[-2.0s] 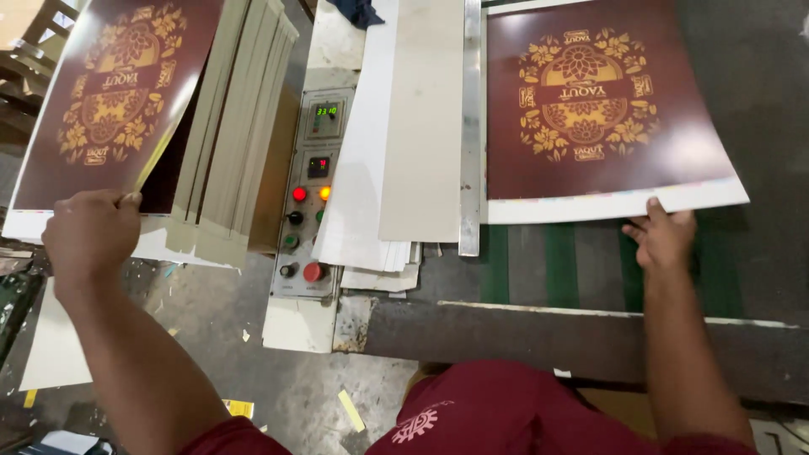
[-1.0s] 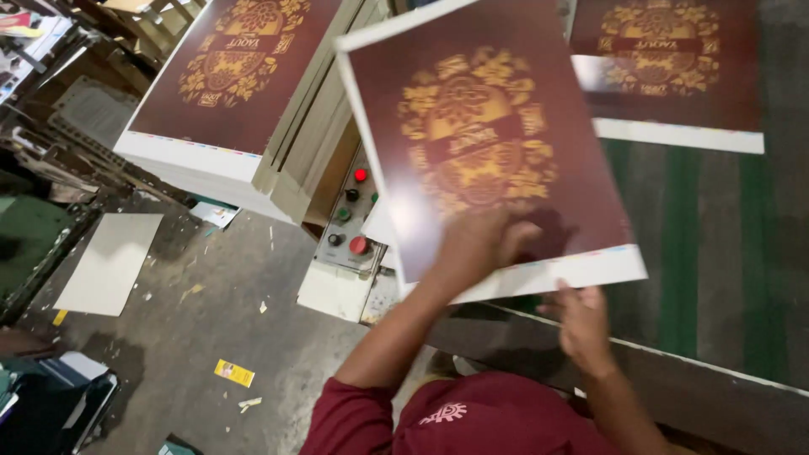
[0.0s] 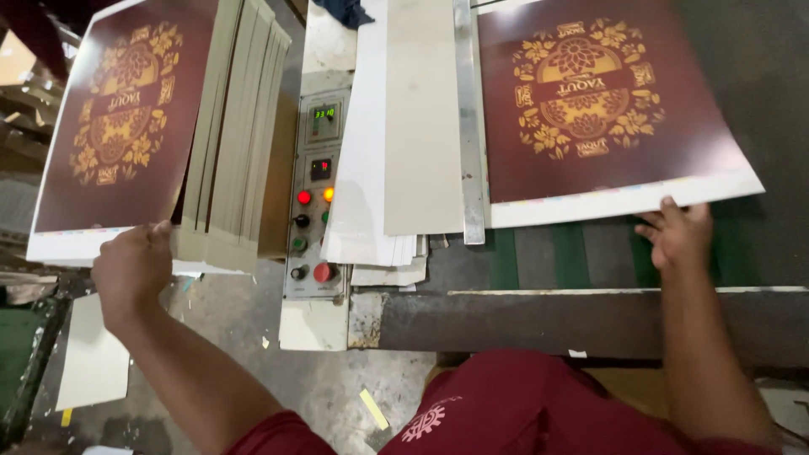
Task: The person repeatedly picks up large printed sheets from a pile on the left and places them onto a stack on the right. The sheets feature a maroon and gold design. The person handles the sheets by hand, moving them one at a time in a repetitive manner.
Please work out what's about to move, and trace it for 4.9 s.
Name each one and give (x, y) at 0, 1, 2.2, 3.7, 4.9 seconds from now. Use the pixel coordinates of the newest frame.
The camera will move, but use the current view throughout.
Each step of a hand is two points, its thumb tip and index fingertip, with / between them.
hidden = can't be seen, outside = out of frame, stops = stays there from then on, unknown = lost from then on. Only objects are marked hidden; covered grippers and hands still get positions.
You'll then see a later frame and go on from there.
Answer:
maroon and gold printed sheet: (584, 88) (576, 19) hidden hidden hidden
maroon and gold printed sheet: (124, 101) (408, 162) (580, 91) (567, 13) hidden
maroon and gold printed sheet: hidden (138, 100) (119, 104) (584, 160) (541, 61)
maroon and gold printed sheet: hidden hidden hidden (119, 99) (219, 156)
left hand: (166, 225)/(161, 235) (521, 231)/(494, 222) (135, 223)/(129, 237) (187, 211)/(146, 217) (374, 212)/(370, 224)
right hand: (665, 197)/(677, 182) (520, 258)/(515, 256) (657, 196)/(661, 188) (701, 287)/(713, 270) (506, 257)/(501, 237)

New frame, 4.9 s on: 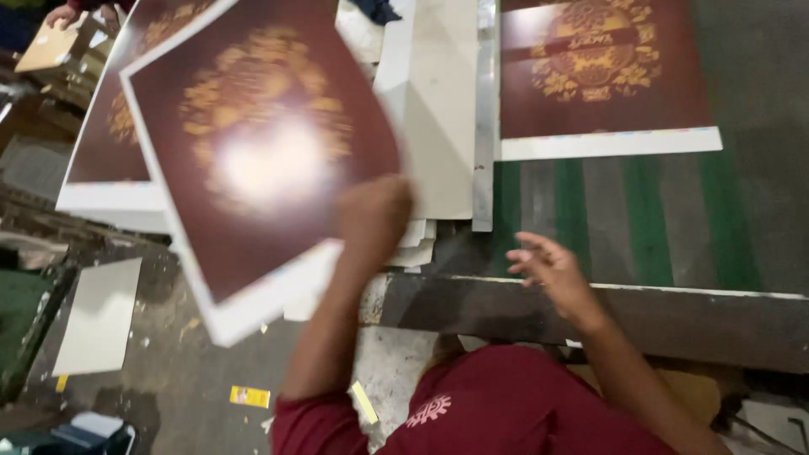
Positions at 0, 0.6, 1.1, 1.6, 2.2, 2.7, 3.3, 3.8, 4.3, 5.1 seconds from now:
maroon and gold printed sheet: (265, 120) (464, 152) (635, 154) (613, 98) (591, 19) (591, 19) hidden hidden hidden hidden
maroon and gold printed sheet: (111, 126) (111, 126) (186, 55) (178, 59) (318, 135) (494, 150) (630, 154) (608, 91) (599, 40) (599, 40)
maroon and gold printed sheet: hidden hidden hidden hidden (164, 54) (164, 54) (179, 57) (208, 94) (422, 132) (621, 154)
left hand: (401, 192)/(396, 203) (370, 163)/(374, 158) (214, 174)/(188, 177) (164, 161)/(159, 176) (456, 205)/(451, 212) (335, 186)/(344, 170) (205, 179)/(191, 190) (219, 156)/(224, 185) (534, 217)/(527, 220) (215, 187)/(184, 210)
right hand: (524, 254)/(520, 235) (594, 262)/(597, 254) (729, 301)/(746, 286) (673, 207)/(682, 198) (499, 254)/(494, 232) (591, 271)/(594, 258) (719, 295)/(735, 282) (673, 213)/(676, 204) (495, 290)/(494, 271) (716, 297)/(729, 285)

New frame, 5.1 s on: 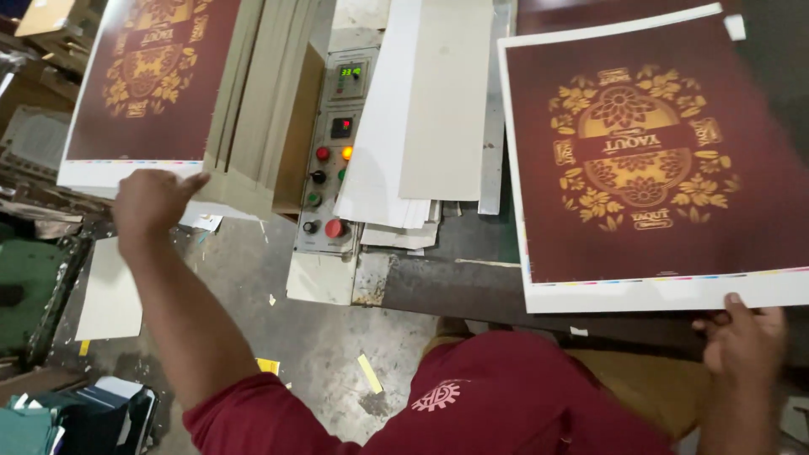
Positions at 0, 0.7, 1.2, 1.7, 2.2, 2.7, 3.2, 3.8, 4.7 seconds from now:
maroon and gold printed sheet: (635, 145) (622, 96) (616, 20) (616, 20) (616, 20) hidden hidden hidden hidden
maroon and gold printed sheet: (154, 43) (175, 81) (348, 130) (490, 151) (631, 140) (625, 126) (616, 61) outside outside
maroon and gold printed sheet: hidden (153, 48) (153, 48) (153, 48) (153, 48) (140, 79) (221, 111) (391, 147) (626, 150)
maroon and gold printed sheet: hidden hidden hidden hidden hidden hidden (93, 73) (93, 73) (136, 46)
left hand: (207, 178)/(177, 202) (202, 147)/(205, 171) (513, 206)/(494, 222) (404, 173)/(394, 154) (210, 177)/(188, 197) (155, 146)/(165, 163) (357, 211)/(353, 224) (560, 265)/(535, 260) (200, 161)/(180, 175)
right hand: (727, 294)/(742, 282) (675, 219)/(681, 210) (521, 265)/(519, 234) (603, 265)/(603, 256) (731, 292)/(744, 280) (703, 267)/(713, 255) (681, 177)/(682, 171) (507, 281)/(507, 258) (732, 298)/(745, 282)

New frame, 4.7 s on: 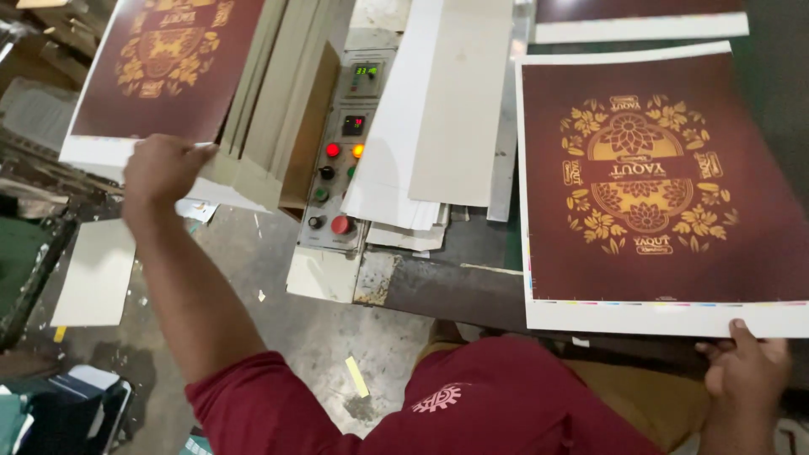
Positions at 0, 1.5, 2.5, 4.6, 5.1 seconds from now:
maroon and gold printed sheet: (638, 171) (692, 83) hidden hidden hidden
maroon and gold printed sheet: (172, 32) (370, 155) (309, 169) (710, 169) (687, 87)
maroon and gold printed sheet: hidden (524, 240) (573, 133) hidden hidden
left hand: (215, 151)/(194, 164) (526, 251)/(508, 204) (160, 275)/(173, 258) unknown
right hand: (734, 323)/(748, 308) (500, 259)/(497, 240) (706, 267)/(714, 255) (762, 322)/(768, 316) (744, 204)/(751, 196)

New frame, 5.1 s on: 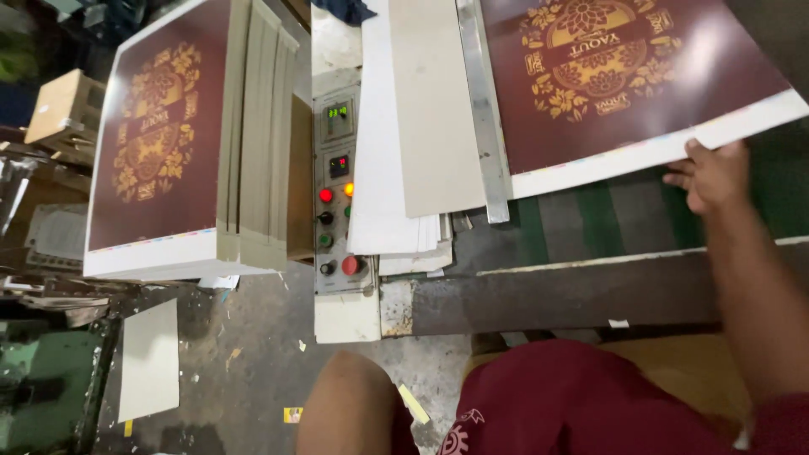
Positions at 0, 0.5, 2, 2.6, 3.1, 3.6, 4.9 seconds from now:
maroon and gold printed sheet: (597, 51) (573, 4) hidden hidden hidden hidden hidden
maroon and gold printed sheet: (157, 120) (157, 120) (367, 134) (573, 37) outside outside hidden
maroon and gold printed sheet: hidden hidden (131, 112) (131, 112) (98, 77) (185, 77) (114, 152)
maroon and gold printed sheet: hidden hidden hidden hidden hidden (113, 191) outside
right hand: (690, 143)/(694, 132) (647, 177)/(663, 162) (488, 240)/(486, 221) (650, 125)/(659, 112) (589, 29)/(592, 26) (462, 216)/(451, 192) (626, 70)/(624, 66)

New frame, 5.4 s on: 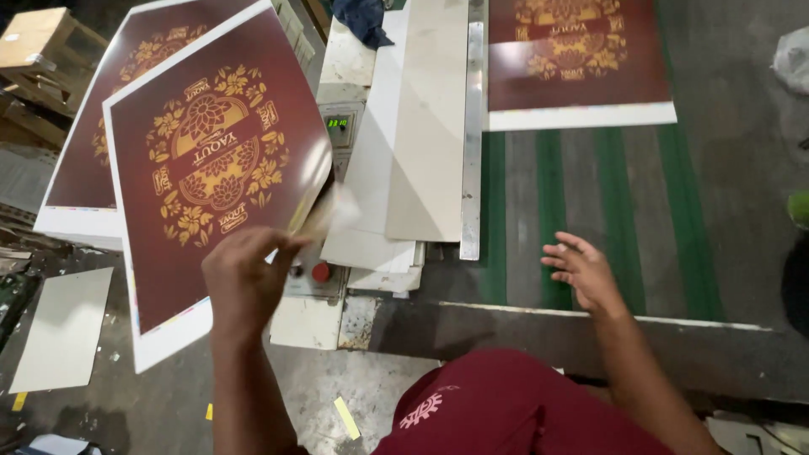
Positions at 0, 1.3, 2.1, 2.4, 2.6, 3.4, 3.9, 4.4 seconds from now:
maroon and gold printed sheet: (215, 152) (250, 150) (338, 152) (405, 173) (452, 184) (300, 196) (397, 160) (454, 177)
maroon and gold printed sheet: hidden (601, 117) (577, 55) (577, 55) (577, 55) hidden hidden hidden
maroon and gold printed sheet: hidden hidden (479, 208) (362, 185) (386, 184) (599, 140) (560, 66) (560, 66)
left hand: (297, 234)/(280, 244) (367, 266)/(361, 242) (452, 239)/(446, 237) (413, 260)/(412, 256) (373, 270)/(373, 266) (238, 293)/(228, 301) (364, 263)/(357, 261) (510, 294)/(504, 275)
right hand: (563, 246)/(560, 234) (648, 224)/(652, 213) (486, 262)/(475, 238) (505, 240)/(495, 231) (491, 245)/(487, 246) (690, 250)/(695, 241) (631, 185)/(626, 185) (561, 280)/(556, 275)

